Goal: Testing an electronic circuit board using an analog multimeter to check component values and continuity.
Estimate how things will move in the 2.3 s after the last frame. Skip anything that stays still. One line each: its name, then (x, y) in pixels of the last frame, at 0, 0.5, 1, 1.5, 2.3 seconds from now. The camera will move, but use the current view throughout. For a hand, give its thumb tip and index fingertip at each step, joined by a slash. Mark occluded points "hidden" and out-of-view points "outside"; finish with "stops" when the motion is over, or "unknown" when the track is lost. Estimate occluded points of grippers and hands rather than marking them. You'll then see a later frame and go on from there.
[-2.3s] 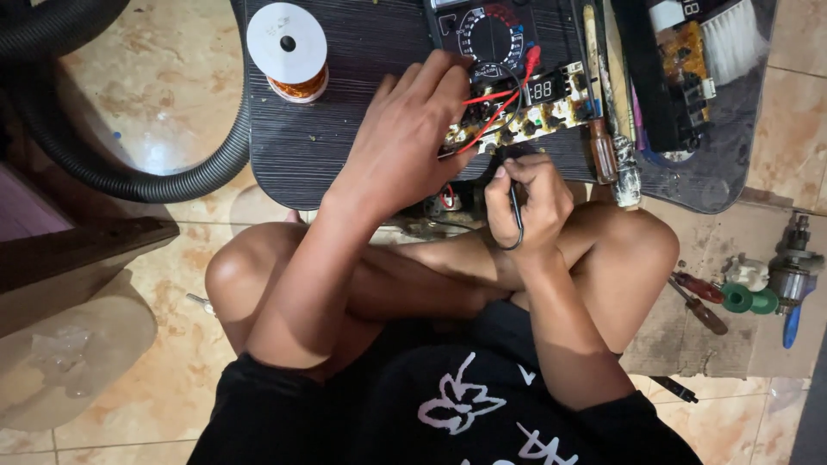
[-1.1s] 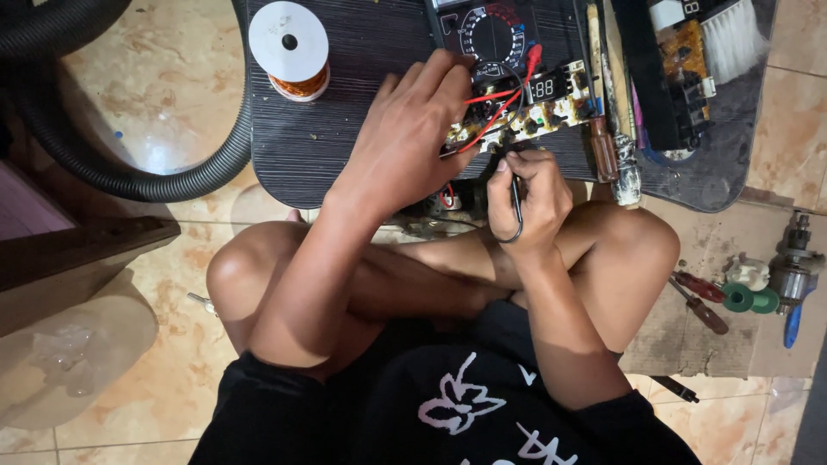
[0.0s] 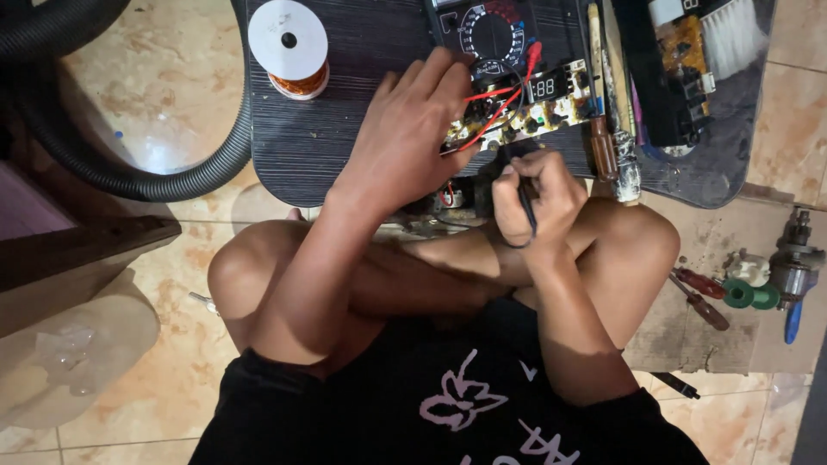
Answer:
black multimeter test probe: (523, 196) (546, 189) (529, 192) (538, 192) (537, 187)
right hand: (513, 172)/(518, 172) (533, 174)/(542, 173) (517, 171)/(525, 172) (530, 169)/(537, 173) (526, 164)/(530, 168)

